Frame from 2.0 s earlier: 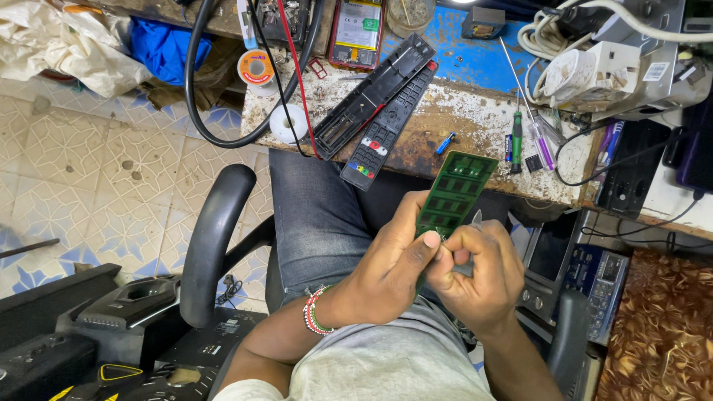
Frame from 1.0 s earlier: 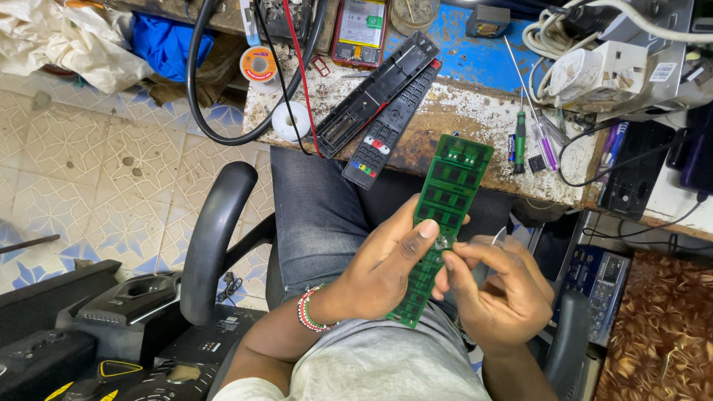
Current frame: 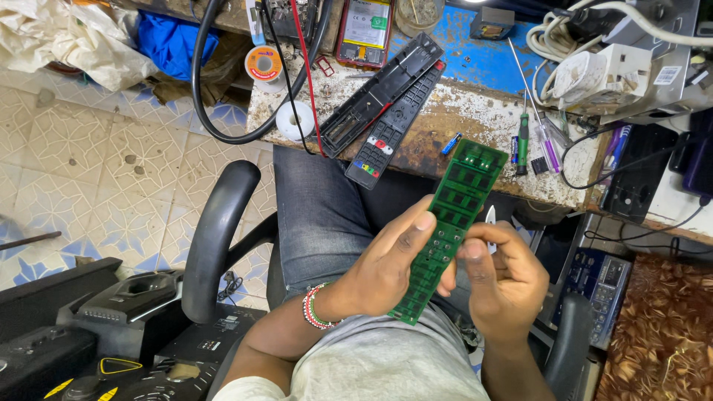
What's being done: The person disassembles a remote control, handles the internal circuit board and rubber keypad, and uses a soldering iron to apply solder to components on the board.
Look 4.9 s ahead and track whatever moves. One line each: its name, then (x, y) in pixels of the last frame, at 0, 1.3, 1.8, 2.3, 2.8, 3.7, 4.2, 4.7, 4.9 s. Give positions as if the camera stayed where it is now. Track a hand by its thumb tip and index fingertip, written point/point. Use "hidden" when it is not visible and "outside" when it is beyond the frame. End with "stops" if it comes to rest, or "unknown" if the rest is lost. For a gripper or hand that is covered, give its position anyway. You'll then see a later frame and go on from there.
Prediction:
green remote circuit board: (448, 232) (460, 241) (459, 240) (457, 243) (465, 244) (464, 245) (467, 250) (457, 253) (444, 256)
small metal blade tool: (490, 217) (496, 215) (496, 218) (496, 218) (504, 224) hidden hidden hidden hidden
left hand: (431, 215)/(470, 227) (455, 265)/(485, 225) (472, 276)/(489, 224) (444, 232)/(486, 229) (456, 269)/(489, 239) (445, 233)/(468, 267) (439, 227)/(479, 267) (429, 233)/(455, 261) (437, 250)/(469, 232)
right hand: (469, 244)/(461, 245) (488, 233)/(480, 248) (486, 233)/(480, 248) (487, 235)/(481, 247) (492, 241)/(484, 254) (488, 248)/(483, 262) (487, 262)/(485, 268) (470, 269)/(472, 270) (451, 279)/(452, 274)

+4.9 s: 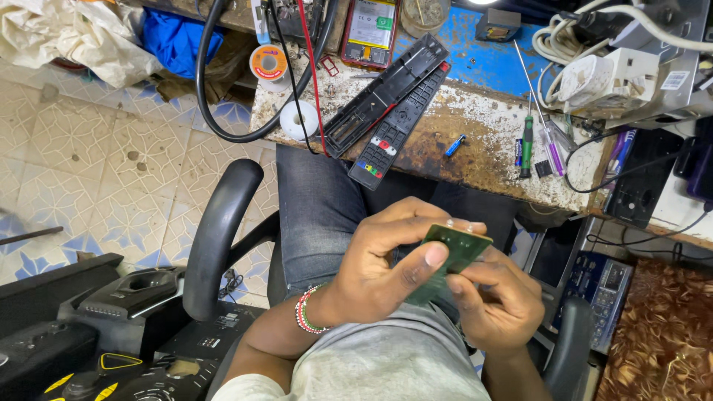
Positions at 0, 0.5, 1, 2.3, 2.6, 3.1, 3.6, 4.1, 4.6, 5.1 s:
green remote circuit board: (448, 258) (413, 277) (407, 293) (354, 183) (410, 157) (445, 102) (437, 100) stops
white spool of solder wire: (299, 119) (299, 119) (299, 119) (299, 119) (299, 119) (299, 119) (255, 115) (245, 242) (308, 203) (355, 174)
small metal blade tool: hidden (485, 274) (531, 235) (487, 140) (489, 135) stops
left hand: (442, 253)/(474, 235) (421, 222)/(422, 252) (432, 255)/(425, 271) (413, 161)/(423, 139) (465, 195)/(484, 156) (295, 139)/(271, 89) (273, 121)/(233, 98) (277, 290)/(228, 215) outside (365, 208)/(365, 155)
right hand: (453, 281)/(454, 276) (464, 307)/(458, 292) (473, 261)/(485, 241) (482, 147)/(486, 129) (473, 199)/(464, 200) (471, 162)/(473, 141) (484, 176)/(494, 155) (320, 272)/(339, 170) (244, 354)/(232, 336) (503, 266)/(490, 200)

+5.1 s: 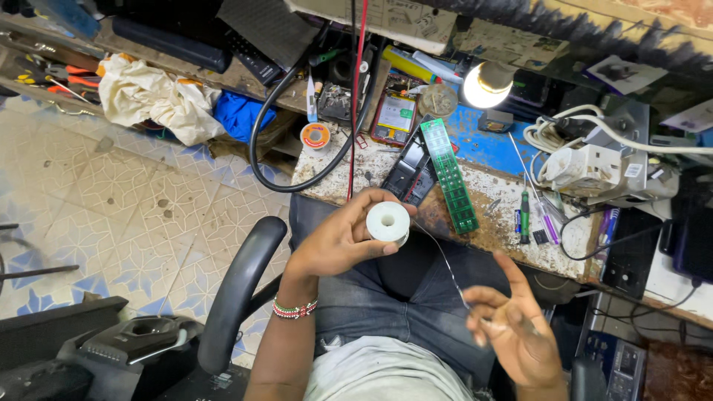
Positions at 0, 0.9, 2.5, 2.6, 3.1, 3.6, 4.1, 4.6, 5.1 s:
white spool of solder wire: (388, 223) (363, 172) stops
soldering iron with clear handle: hidden hidden (614, 317) (592, 302) (546, 289) (544, 285) (538, 287) stops
left hand: (396, 249)/(397, 208) (388, 208)/(375, 168) (466, 228)/(463, 224) (466, 226)/(461, 223) (462, 227)/(459, 230) stops
right hand: (513, 311)/(498, 255) (439, 281)/(448, 257) (629, 357)/(635, 321) (604, 308)/(606, 296) (553, 293)/(557, 287) (554, 289)/(556, 283) (540, 293)/(546, 286) stops

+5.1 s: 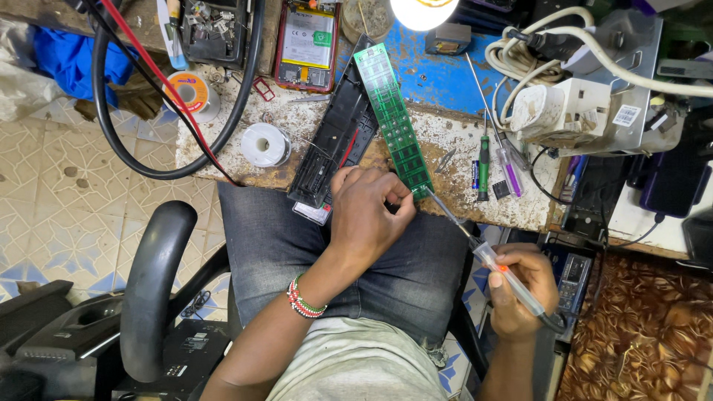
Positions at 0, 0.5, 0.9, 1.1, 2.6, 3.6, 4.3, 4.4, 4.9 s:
green remote circuit board: (393, 121) (393, 121) (393, 121) (393, 121) (393, 121) (393, 121) (393, 121) (393, 121) (409, 137)
soldering iron with clear handle: (494, 263) (492, 262) (490, 261) (491, 261) (489, 265) (484, 266) (449, 191) (445, 183) (467, 199)
left hand: (405, 195)/(400, 205) (404, 196)/(398, 206) (406, 196)/(399, 205) (404, 196)/(399, 205) (397, 199)/(391, 207) (397, 199)/(393, 205) (391, 226)/(388, 218) (393, 224)/(390, 217) (410, 181)/(401, 150)
right hand: (496, 273)/(502, 261) (493, 273)/(500, 260) (492, 272)/(498, 259) (493, 271)/(498, 259) (491, 276)/(496, 263) (487, 276)/(492, 262) (415, 219)/(424, 206) (409, 210)/(422, 195) (427, 213)/(439, 206)

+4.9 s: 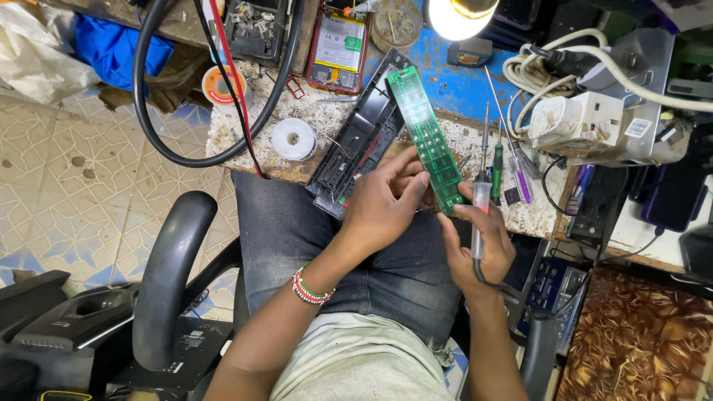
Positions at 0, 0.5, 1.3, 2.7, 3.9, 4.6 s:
green remote circuit board: (427, 140) (420, 169) (405, 185) (410, 232) (396, 151) (441, 133)
soldering iron with clear handle: (481, 200) (497, 234) (494, 239) (492, 255) (481, 168) (465, 193)
left hand: (428, 181)/(419, 152) (439, 200)/(444, 166) (427, 208)/(422, 164) (355, 212)/(398, 214) (340, 193)/(355, 188) (406, 201)/(406, 180)
right hand: (441, 213)/(454, 206) (450, 257)/(474, 250) (454, 264)/(474, 261) (452, 275)/(466, 269) (442, 189)/(456, 168) (432, 219)/(443, 200)

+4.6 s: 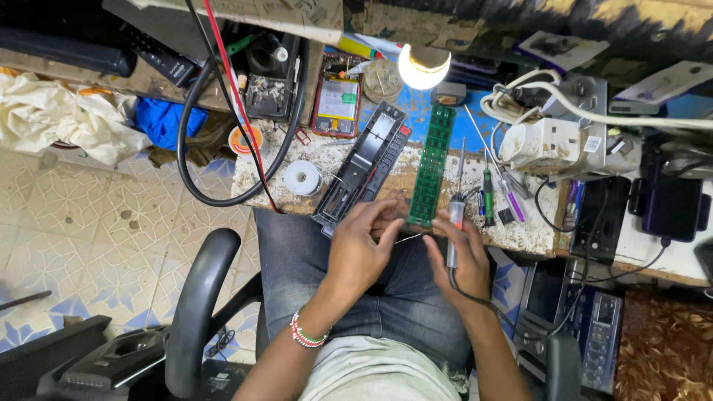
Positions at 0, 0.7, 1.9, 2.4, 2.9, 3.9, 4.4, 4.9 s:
soldering iron with clear handle: (456, 214) (489, 270) (495, 279) (493, 281) (494, 281) (389, 308) (392, 297) (389, 290)
left hand: (401, 223)/(400, 205) (427, 267)/(424, 255) (415, 231)/(411, 228) (414, 230)/(410, 226) (414, 233)/(410, 227) (435, 378)/(422, 374) (423, 377)/(416, 363) (420, 366)/(416, 352)
right hand: (429, 240)/(437, 222) (490, 305)/(489, 267) (506, 286)/(500, 271) stops

